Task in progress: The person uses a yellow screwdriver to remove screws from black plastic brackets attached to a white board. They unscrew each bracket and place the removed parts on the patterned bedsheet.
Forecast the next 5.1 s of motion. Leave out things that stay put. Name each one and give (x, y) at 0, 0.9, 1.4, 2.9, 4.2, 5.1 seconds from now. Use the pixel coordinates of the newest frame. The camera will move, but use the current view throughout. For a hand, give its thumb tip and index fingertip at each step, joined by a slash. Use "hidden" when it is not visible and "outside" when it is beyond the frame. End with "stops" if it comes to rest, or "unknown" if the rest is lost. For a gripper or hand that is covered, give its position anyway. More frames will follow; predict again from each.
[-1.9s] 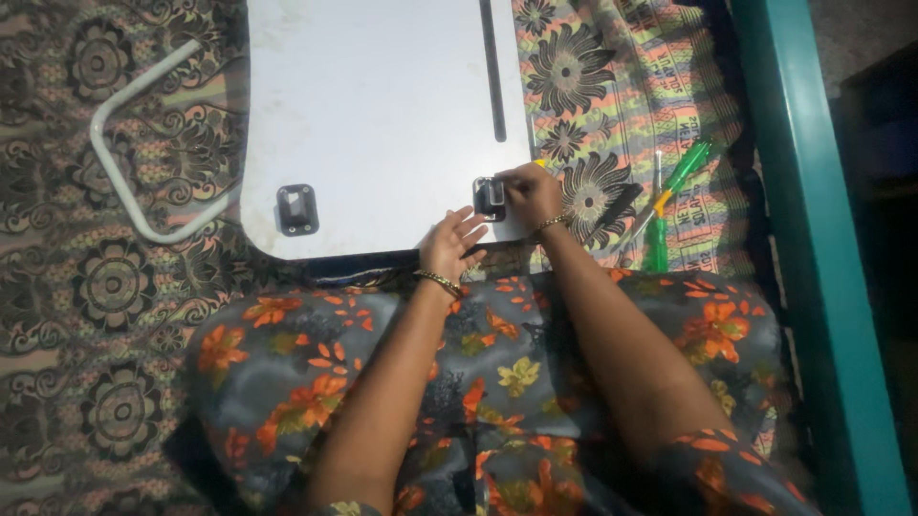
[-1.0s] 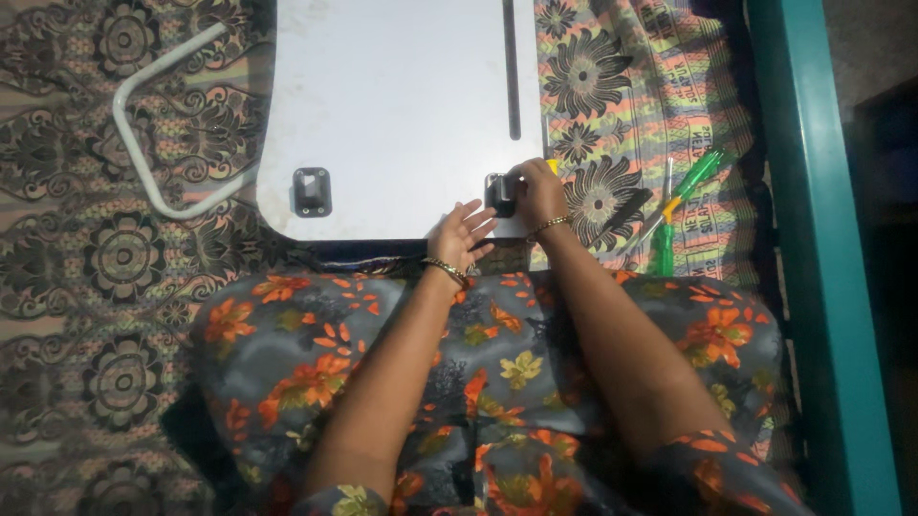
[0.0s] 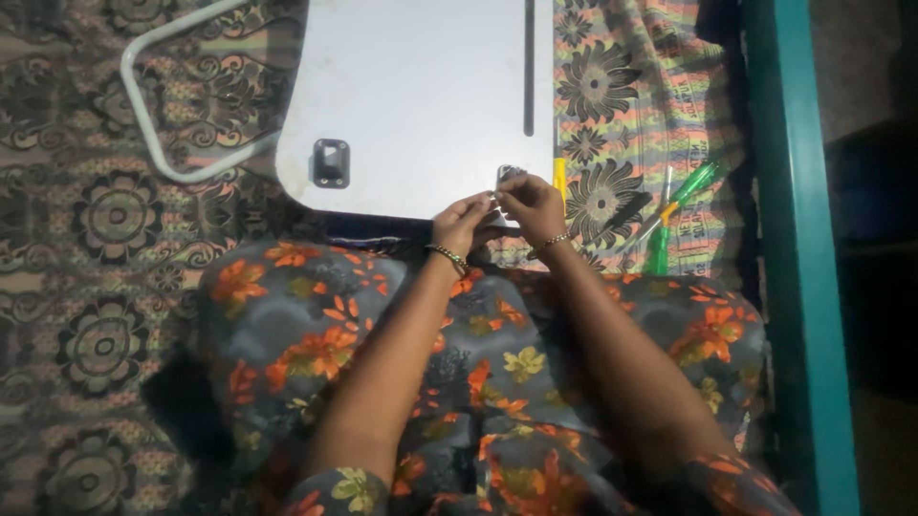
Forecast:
left hand: (483, 202)/(488, 197) (436, 201)/(440, 203) (395, 169)/(403, 173) (193, 99)/(236, 76) (376, 135)/(385, 127) (503, 207)/(505, 199)
right hand: (500, 195)/(503, 189) (448, 237)/(437, 194) (402, 177)/(399, 159) (285, 71)/(292, 63) (409, 157)/(401, 151) (533, 210)/(519, 200)

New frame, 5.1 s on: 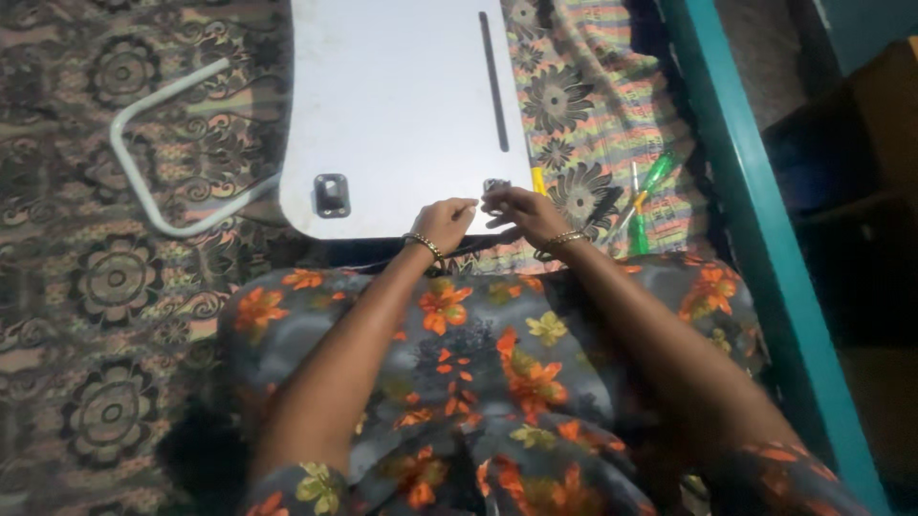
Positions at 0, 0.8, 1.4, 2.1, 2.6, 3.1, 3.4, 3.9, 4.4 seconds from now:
yellow screwdriver: (539, 182) (539, 182) (539, 182) (543, 189) (567, 168) (550, 169) (549, 169) (545, 165) (544, 159)
left hand: (473, 209)/(474, 202) (491, 224)/(496, 183) (490, 218)/(487, 180) (473, 196)/(473, 183) (460, 196)/(465, 184) (459, 190)/(466, 178) (459, 188)/(467, 177) (459, 186)/(467, 176) (527, 184)/(541, 145)
right hand: (500, 206)/(487, 200) (540, 232)/(527, 202) (537, 220)/(535, 210) (533, 216)/(550, 213) (583, 167)/(587, 164) (565, 169)/(567, 163) (565, 167)/(569, 161) (553, 161)/(564, 160) (544, 161)/(543, 147)

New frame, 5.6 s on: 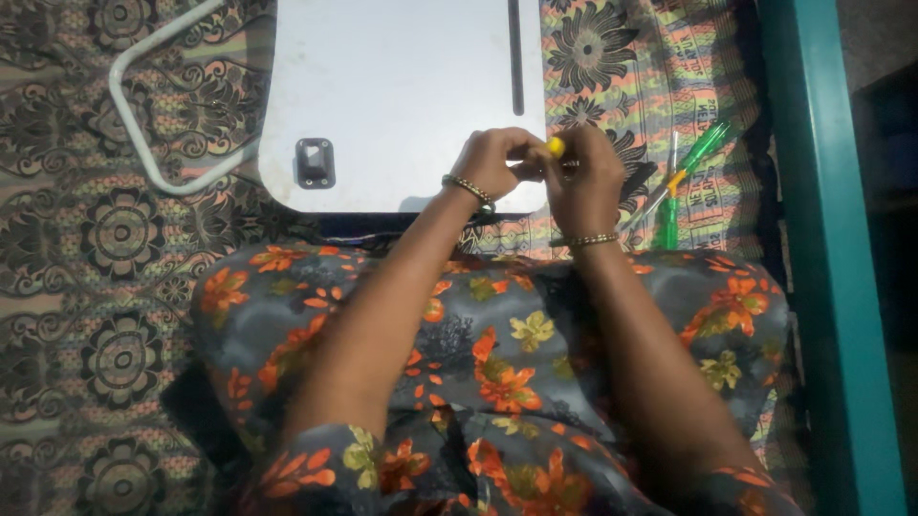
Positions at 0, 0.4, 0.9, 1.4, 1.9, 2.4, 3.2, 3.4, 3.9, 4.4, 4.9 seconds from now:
yellow screwdriver: (551, 149) (540, 154) (527, 153) (531, 156) (529, 155) (538, 155) (559, 152) (551, 152) stops
left hand: (540, 159)/(545, 148) (531, 180)/(531, 146) (502, 210)/(488, 185) (477, 191)/(485, 171) (461, 166)/(465, 161) (420, 159)/(489, 175) (424, 161)/(487, 173) stops
right hand: (541, 152)/(559, 141) (549, 149)/(548, 132) (521, 160)/(525, 123) (537, 143)/(548, 130) (538, 145)/(537, 120) (555, 142)/(562, 120) (585, 133)/(599, 112) (571, 137)/(583, 115) (560, 130)/(565, 115) (563, 136)/(574, 116) (565, 135)/(575, 111)

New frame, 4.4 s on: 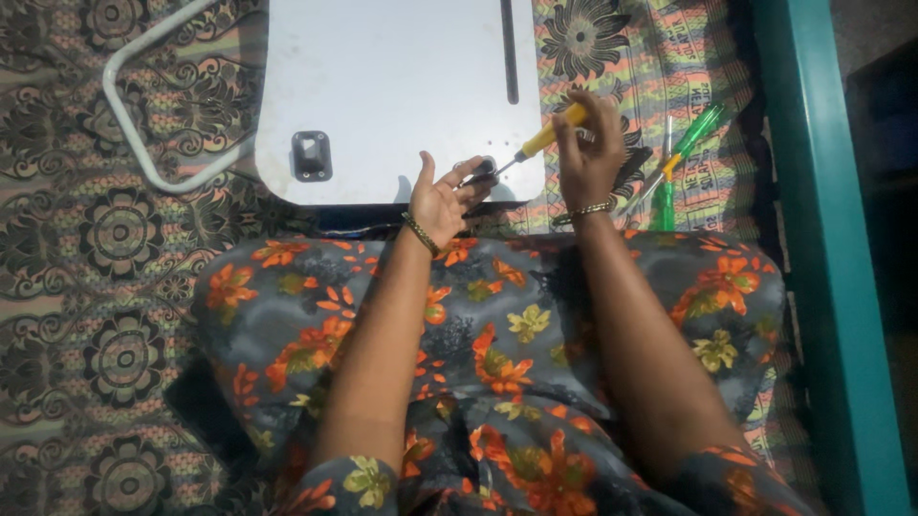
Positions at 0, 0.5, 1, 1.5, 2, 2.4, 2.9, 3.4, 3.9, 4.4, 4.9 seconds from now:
yellow screwdriver: (545, 136) (546, 138) (543, 135) (535, 142) (534, 139) (534, 136) (528, 140) (526, 140) (542, 134) (554, 144) (550, 150)
left hand: (420, 152)/(484, 160) (422, 154)/(482, 162) (423, 153)/(485, 160) (421, 153)/(480, 161) (421, 150)/(483, 159) (424, 153)/(482, 162) (422, 154)/(479, 163) (419, 152)/(480, 160) (421, 156)/(479, 163) (413, 158)/(454, 157) (442, 150)/(471, 146)
right hand: (558, 119)/(568, 99) (560, 118)/(570, 93) (559, 116)/(565, 92) (543, 114)/(551, 92) (549, 113)/(553, 103) (546, 116)/(555, 96) (541, 122)/(535, 115) (546, 129)/(536, 111) (567, 106)/(578, 90) (578, 116)/(587, 106) (574, 139)/(576, 115)

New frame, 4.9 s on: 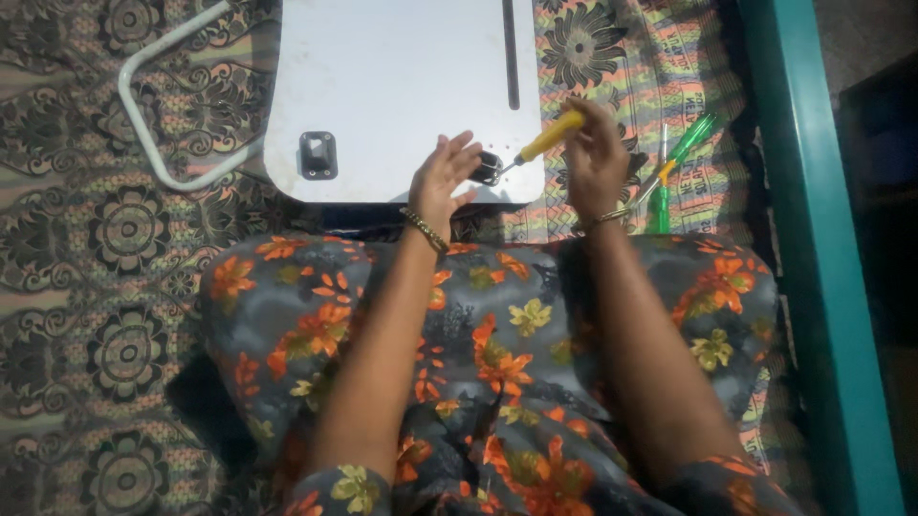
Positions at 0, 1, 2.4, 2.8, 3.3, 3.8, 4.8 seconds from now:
yellow screwdriver: (545, 139) (536, 138) (543, 132) (548, 137) (542, 133) (531, 142) (527, 136)
left hand: (442, 138)/(470, 136) (520, 133)/(528, 111) (541, 146)/(533, 125) (546, 148)/(553, 134) (543, 146)/(547, 127) (535, 162)/(544, 145) (535, 146)/(513, 127)
right hand: (568, 128)/(570, 104) (550, 123)/(556, 87) (535, 132)/(548, 115) (553, 132)/(548, 112) (541, 125)/(557, 121) (542, 136)/(534, 124) (520, 149)/(529, 114)

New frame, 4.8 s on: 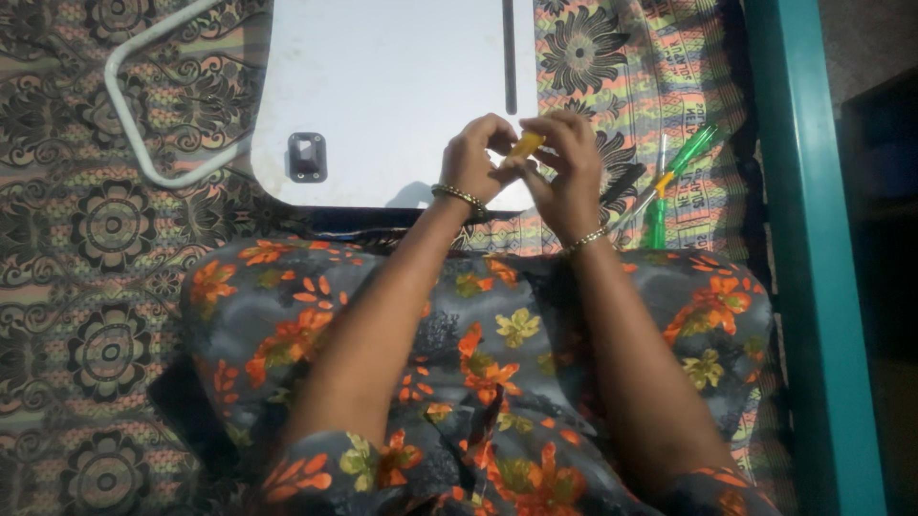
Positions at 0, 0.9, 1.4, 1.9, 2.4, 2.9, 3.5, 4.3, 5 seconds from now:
yellow screwdriver: (524, 148) (523, 146) (519, 152) (528, 151) (551, 152) (547, 160) (539, 174) (507, 220) (514, 222)
left hand: (532, 157)/(511, 137) (523, 171)/(527, 136) (523, 167)/(514, 146) (488, 176)/(494, 171) (494, 185)/(494, 182) (487, 174)/(491, 177) (450, 163)/(446, 156) (359, 164)/(358, 155) (239, 136)/(240, 131)
right hand: (516, 162)/(526, 128) (534, 144)/(529, 118) (524, 152)/(506, 122) (540, 138)/(540, 124) (563, 129)/(566, 121) (558, 139)/(555, 132) (558, 147)/(570, 140) (519, 219)/(530, 198) (432, 200)/(435, 187)

